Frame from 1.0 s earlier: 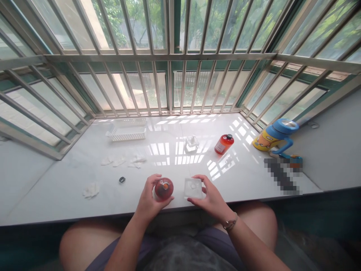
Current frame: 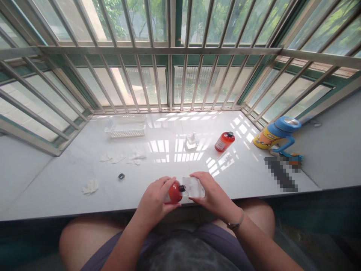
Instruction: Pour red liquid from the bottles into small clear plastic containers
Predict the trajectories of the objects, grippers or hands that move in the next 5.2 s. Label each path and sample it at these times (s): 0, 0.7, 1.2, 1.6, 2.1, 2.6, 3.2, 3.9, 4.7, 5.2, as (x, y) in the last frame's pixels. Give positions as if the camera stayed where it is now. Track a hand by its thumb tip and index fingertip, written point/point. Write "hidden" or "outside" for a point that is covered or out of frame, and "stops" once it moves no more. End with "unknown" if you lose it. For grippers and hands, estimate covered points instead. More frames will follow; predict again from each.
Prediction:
left hand: (175, 203)/(176, 180) (181, 203)/(175, 180) stops
right hand: (193, 196)/(190, 177) (201, 192)/(188, 173) (205, 192)/(186, 171) (206, 192)/(186, 171) (208, 192)/(186, 171) (207, 191)/(186, 171) (208, 191)/(185, 171) (208, 190)/(187, 170) stops

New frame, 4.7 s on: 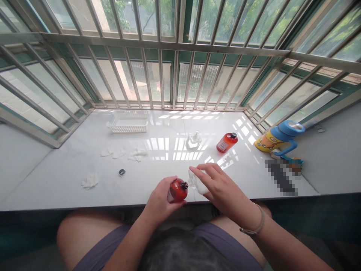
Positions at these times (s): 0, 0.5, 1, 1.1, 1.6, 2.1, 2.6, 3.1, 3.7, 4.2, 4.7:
right hand: (209, 189)/(190, 169) (208, 188)/(190, 169) (208, 187)/(190, 169) (208, 187)/(190, 169) (207, 184)/(189, 169) (207, 182)/(188, 169) (206, 182)/(188, 170) (205, 182)/(188, 170) stops

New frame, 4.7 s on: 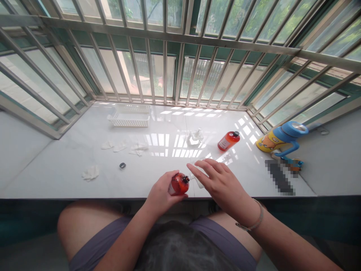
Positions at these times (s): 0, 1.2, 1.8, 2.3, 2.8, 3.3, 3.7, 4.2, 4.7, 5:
red bottle with white label: (179, 184) (180, 184) (181, 183) (183, 181) (184, 181) (184, 181) (184, 181) (186, 180) stops
small clear square container: (200, 178) (201, 175) (202, 173) (203, 170) (204, 171) (204, 170) stops
left hand: (184, 196)/(179, 173) (186, 195)/(179, 172) (188, 195)/(180, 171) (191, 193)/(182, 169) (191, 193)/(183, 169) (192, 193)/(183, 169) (192, 193)/(183, 169) (194, 192)/(185, 169) stops

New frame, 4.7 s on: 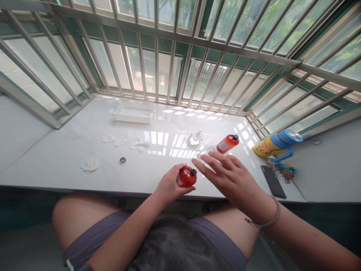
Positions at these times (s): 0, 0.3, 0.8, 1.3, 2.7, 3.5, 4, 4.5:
red bottle with white label: (187, 177) (187, 177) (189, 176) (192, 176) (198, 173) (187, 167) (195, 157) (195, 158)
small clear square container: (206, 166) (207, 166) (207, 165) (209, 164) (209, 161) (211, 165) (223, 166) (230, 164)
left hand: (194, 189)/(187, 167) (195, 189)/(187, 166) (196, 189)/(190, 166) (199, 189)/(192, 166) (207, 187)/(200, 164) (195, 178)/(186, 159) (203, 169)/(191, 149) (132, 160)/(126, 156)
right hand: (210, 171)/(194, 162) (210, 171)/(195, 162) (212, 171)/(197, 162) (213, 171)/(198, 162) (218, 172)/(203, 163) (207, 172)/(213, 157) (218, 171)/(226, 158) (224, 184)/(226, 176)

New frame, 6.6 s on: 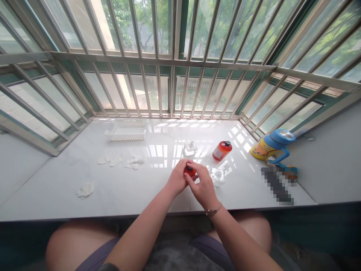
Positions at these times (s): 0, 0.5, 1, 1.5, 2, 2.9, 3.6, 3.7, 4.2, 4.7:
small clear square container: (217, 177) (217, 177) (217, 177) (217, 177) (217, 177) (217, 177) (217, 177) (217, 177) (216, 185) (184, 199)
small black bottle cap: (190, 167) (187, 170) (187, 170) (187, 170) (191, 167) (197, 163) stops
small white tissue piece: (137, 160) (137, 160) (137, 160) (137, 160) (137, 160) (137, 160) (137, 160) (137, 160) (141, 164) (170, 189)
left hand: (195, 176)/(194, 164) (194, 181)/(190, 166) (194, 181)/(189, 165) (193, 181)/(188, 163) (198, 176)/(190, 162) (202, 182)/(193, 158) (140, 164)/(141, 159) (140, 164)/(141, 161) (142, 166)/(143, 161) (174, 192)/(172, 184)
right hand: (189, 174)/(188, 165) (196, 181)/(199, 177) (194, 180)/(199, 176) (190, 175)/(193, 168) (191, 171)/(198, 169) (195, 165)/(203, 161) (218, 178)/(224, 174) (217, 178)/(225, 171) (208, 189)/(214, 176) (178, 212)/(184, 188)

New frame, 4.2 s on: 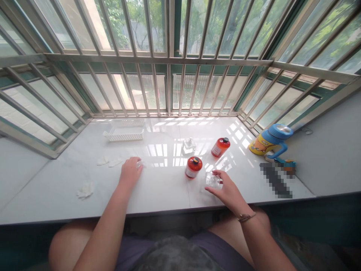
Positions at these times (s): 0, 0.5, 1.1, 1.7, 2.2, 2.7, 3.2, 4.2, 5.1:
small clear square container: (213, 181) (182, 196) (182, 195) (182, 195) (180, 196) (182, 195) (215, 178) (224, 167) (224, 167)
red bottle with white label: (221, 147) (221, 147) (221, 147) (221, 147) (221, 147) (221, 147) (221, 147) (220, 146) (168, 180)
small clear square container: (189, 147) (189, 147) (189, 147) (189, 147) (189, 147) (189, 147) (189, 147) (186, 147) (133, 163)
small white tissue piece: (139, 163) (168, 183) (187, 193) (197, 198) (192, 196) (190, 195) (219, 172) (226, 163) (226, 163)
left hand: (141, 165)/(141, 160) (172, 189)/(169, 182) (186, 211)/(183, 184) (185, 207)/(181, 187) (184, 207)/(181, 187) (184, 202)/(182, 187) (196, 195)/(194, 179) (187, 152)/(186, 142) (136, 167)/(127, 159)
right hand: (206, 185)/(212, 173) (178, 209)/(183, 185) (179, 206)/(182, 184) (197, 204)/(196, 194) (190, 203)/(191, 189) (186, 195)/(192, 194) (218, 175)/(226, 171) (219, 145)/(224, 135) (167, 192)/(162, 176)

